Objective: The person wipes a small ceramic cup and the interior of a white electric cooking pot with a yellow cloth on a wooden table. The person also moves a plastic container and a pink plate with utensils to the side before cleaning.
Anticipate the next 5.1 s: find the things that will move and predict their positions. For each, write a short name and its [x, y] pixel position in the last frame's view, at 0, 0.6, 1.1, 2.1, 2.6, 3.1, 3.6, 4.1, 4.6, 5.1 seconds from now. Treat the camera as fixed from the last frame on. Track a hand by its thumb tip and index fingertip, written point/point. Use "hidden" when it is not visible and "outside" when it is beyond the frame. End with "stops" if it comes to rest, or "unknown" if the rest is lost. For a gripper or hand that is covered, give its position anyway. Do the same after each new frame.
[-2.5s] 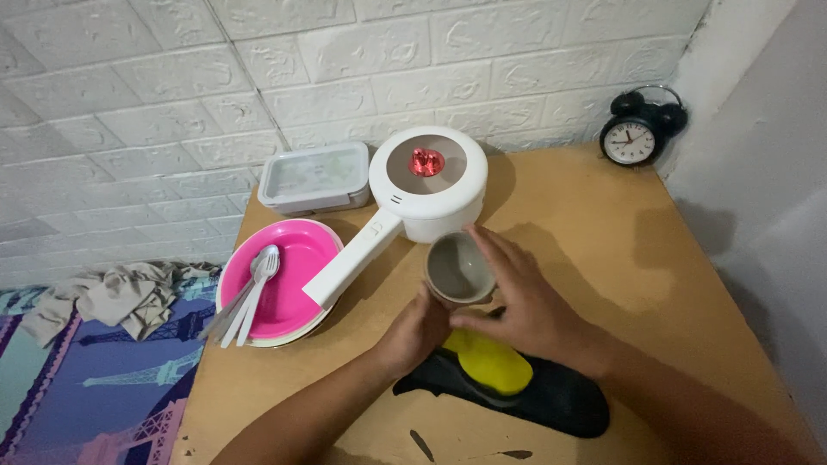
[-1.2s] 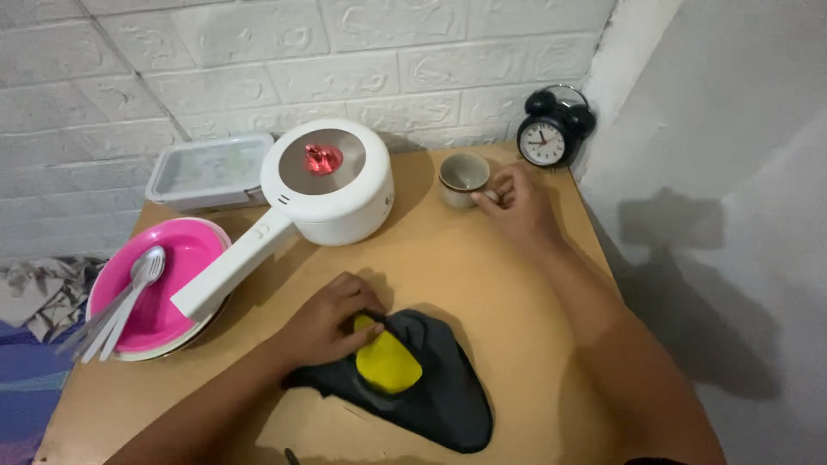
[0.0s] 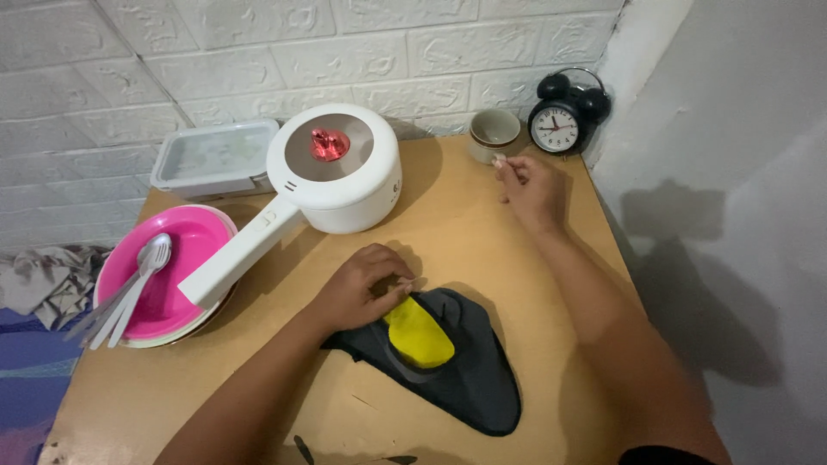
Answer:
small beige ceramic cup: [494, 136] [496, 137] [492, 147] [492, 147] [492, 147] [492, 147] [492, 147] [499, 135] [501, 141] [485, 165]
white electric pot with long handle: [336, 189] [336, 189] [336, 189] [348, 203] [389, 224] [386, 231] [363, 249] [409, 284] stops
white-rimmed glass lid with red knob: [331, 150] [331, 150] [331, 150] [345, 161] [392, 179] [396, 180] [398, 195] [415, 192] stops
lidded plastic food container: [216, 158] [216, 158] [216, 158] [216, 158] [216, 158] [216, 158] [216, 158] [230, 163] [294, 168] [355, 187]
yellow and dark grey cloth: [433, 351] [434, 358] [429, 381] [388, 379] [382, 395] [379, 401] [320, 365] stops
left hand: [408, 287]/[408, 282] [409, 287]/[410, 282] [389, 291]/[397, 279] [294, 276]/[272, 244] [318, 294]/[306, 257] [322, 296]/[308, 261] [326, 322]/[310, 287] [268, 199]/[251, 159] [326, 200]/[315, 169] [380, 220]/[376, 192]
right hand: [499, 168]/[504, 165] [499, 170]/[506, 166] [400, 327]/[403, 304] [373, 332]/[380, 310] [376, 343]/[382, 328] [378, 346]/[385, 331] [475, 194]/[486, 185] [503, 158]/[518, 160] [489, 167]/[499, 173] [501, 181]/[503, 203]

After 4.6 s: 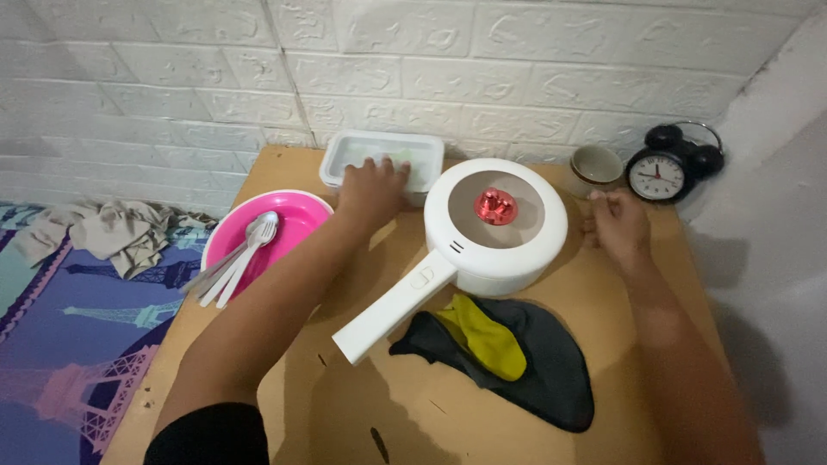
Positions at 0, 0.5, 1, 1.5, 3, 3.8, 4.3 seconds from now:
small beige ceramic cup: [594, 172] [577, 193] [607, 204] [596, 161] [580, 140] stops
white electric pot with long handle: [495, 245] [495, 245] [495, 245] [495, 245] [562, 343] [405, 241] [419, 229]
white-rimmed glass lid with red knob: [496, 211] [496, 211] [496, 211] [496, 211] [567, 324] [407, 214] [408, 224]
lidded plastic food container: [382, 163] [439, 191] [493, 210] [557, 184] [551, 167] stops
yellow and dark grey cloth: [501, 351] [501, 351] [501, 351] [501, 351] [501, 351] [462, 459] [573, 302]
left hand: [406, 199]/[401, 167] [457, 228]/[458, 200] [465, 247]/[461, 193] [543, 217]/[522, 164] [455, 392]/[449, 327] [385, 331]/[390, 318] [380, 316]/[364, 292]
right hand: [580, 197]/[585, 203] [596, 214]/[589, 235] [635, 234]/[617, 243] [624, 188]/[613, 193] [631, 169]/[635, 161] outside/[455, 398] [614, 294]/[616, 262]

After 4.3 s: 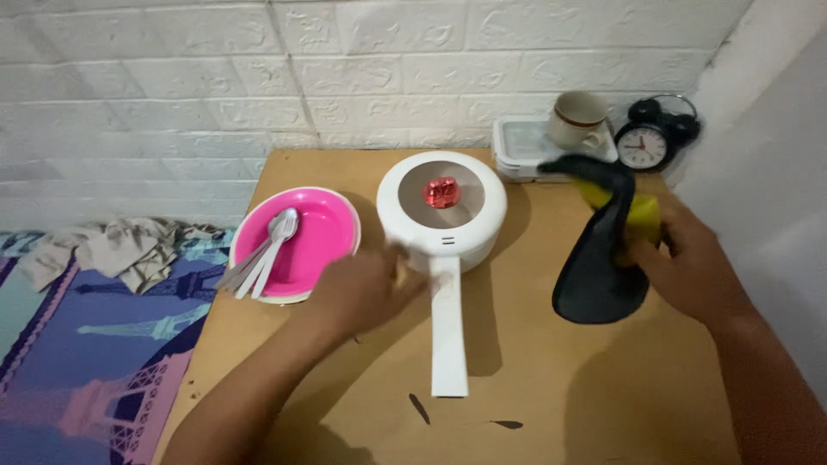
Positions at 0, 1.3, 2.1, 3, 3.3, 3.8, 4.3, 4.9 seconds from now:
white-rimmed glass lid with red knob: [442, 196] [495, 139] [585, 243] [583, 229] stops
yellow and dark grey cloth: [607, 239] [609, 214] [720, 179] [594, 228] [627, 246] [583, 305] [539, 287] [601, 265]
left hand: [424, 280]/[404, 263] [504, 145]/[500, 115] [582, 251]/[584, 228] [498, 224]/[515, 204] [535, 310]/[533, 257] [539, 287]/[556, 304] [448, 248]/[465, 274] [489, 283]/[524, 235]
right hand: [631, 247]/[630, 218] [623, 215]/[623, 215] [703, 196]/[731, 178] [640, 210]/[630, 196] [667, 207]/[654, 199] [568, 221]/[551, 240] [611, 285]/[595, 250] [673, 217]/[677, 201]

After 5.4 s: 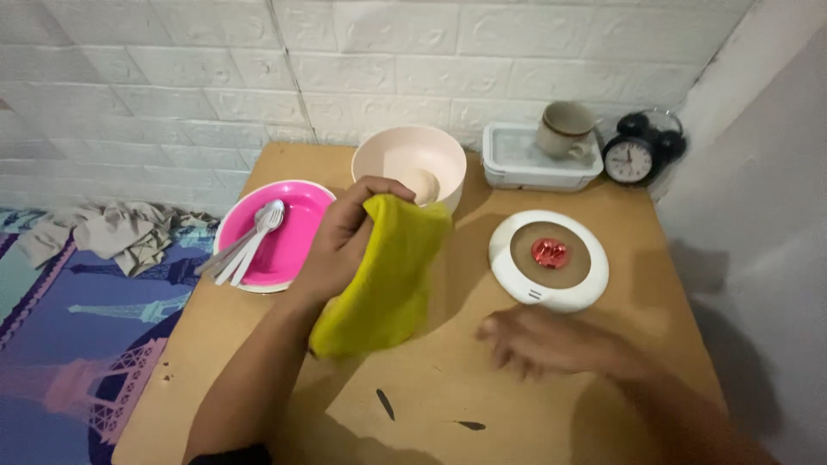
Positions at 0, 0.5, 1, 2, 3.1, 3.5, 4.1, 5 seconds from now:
yellow and dark grey cloth: [384, 278] [439, 253] [504, 227] [508, 215] [515, 222] [511, 233] [511, 221] [482, 284]
left hand: [391, 209]/[408, 198] [366, 187]/[365, 169] [351, 207]/[362, 188] [358, 187]/[383, 166] [383, 226]/[374, 215] [359, 231]/[359, 221] [367, 240]/[355, 228] [470, 291]/[469, 270]
right hand: [492, 330]/[486, 347] [527, 253]/[517, 260] [653, 186]/[632, 176] [633, 198]/[638, 159] [669, 185]/[656, 190] [693, 207]/[663, 201] [653, 226]/[646, 223] [508, 282]/[506, 240]

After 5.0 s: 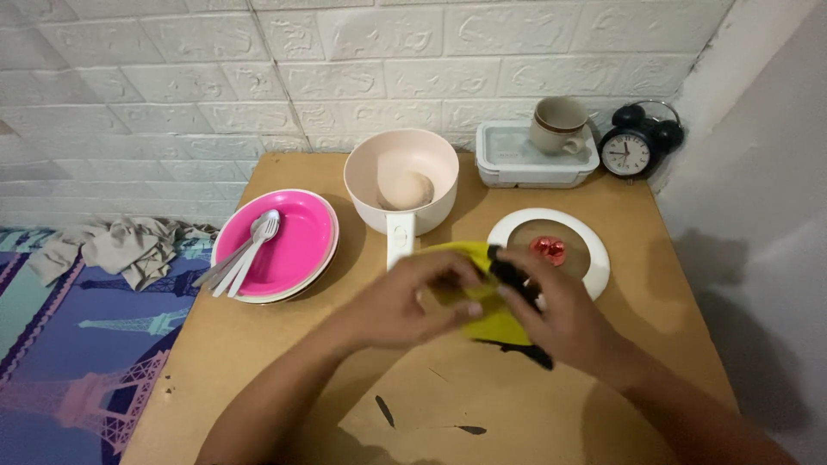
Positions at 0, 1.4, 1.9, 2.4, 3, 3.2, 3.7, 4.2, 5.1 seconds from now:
white electric pot with long handle: [402, 182] [450, 211] [370, 227] [366, 232] [378, 241] [380, 237] [363, 226] [368, 226] [359, 230]
yellow and dark grey cloth: [481, 294] [421, 211] [408, 234] [371, 269] [387, 190] [358, 205] [401, 258] [364, 238] [377, 263]
left hand: [468, 302]/[467, 281] [408, 346]/[427, 305] [356, 345]/[382, 300] [356, 342]/[381, 304] [356, 342]/[387, 308] [359, 338]/[389, 303] [357, 321]/[381, 299] [363, 326]/[384, 306] [362, 318]/[383, 306]
right hand: [507, 291]/[504, 250] [418, 261]/[412, 233] [412, 238]/[422, 228] [376, 270]/[372, 253] [401, 195]/[419, 183] [373, 221]/[384, 203] [435, 266]/[426, 260] [393, 244]/[359, 236] [403, 268]/[380, 269]

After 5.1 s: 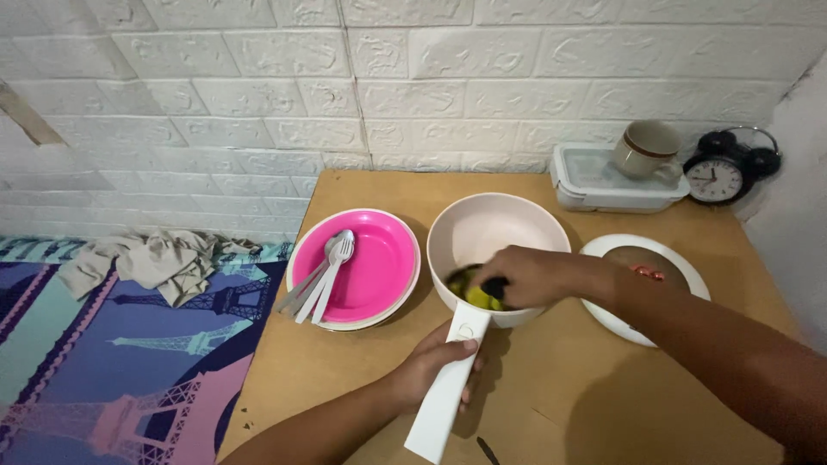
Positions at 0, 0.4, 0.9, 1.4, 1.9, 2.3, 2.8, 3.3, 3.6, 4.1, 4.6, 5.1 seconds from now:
white electric pot with long handle: [499, 258] [507, 263] [516, 267] [519, 271] [515, 263] [518, 260] [500, 261] [502, 258] [513, 262] [501, 257] stops
yellow and dark grey cloth: [476, 288] [505, 267] [516, 301] [467, 236] [523, 245] [470, 240] [489, 280] [464, 277] [546, 235] [453, 228] [531, 247] [459, 198]
left hand: [469, 347]/[482, 333] [473, 348]/[489, 329] [475, 355]/[494, 345] [478, 354]/[497, 343] [474, 348]/[491, 339] [486, 349]/[498, 334] [466, 331]/[483, 332] [474, 342]/[490, 328] [477, 348]/[492, 330] [473, 345]/[482, 320] [470, 341]/[483, 317] [477, 343]/[486, 327]
right hand: [506, 294]/[477, 294] [515, 247]/[515, 243] [530, 293]/[527, 292] [495, 244]/[480, 239] [523, 278]/[551, 279] [476, 237]/[476, 248] [510, 290]/[527, 286] [474, 276]/[470, 271] [553, 217]/[563, 224] [472, 228]/[458, 208] [556, 252]/[554, 236] [483, 213]/[465, 182]

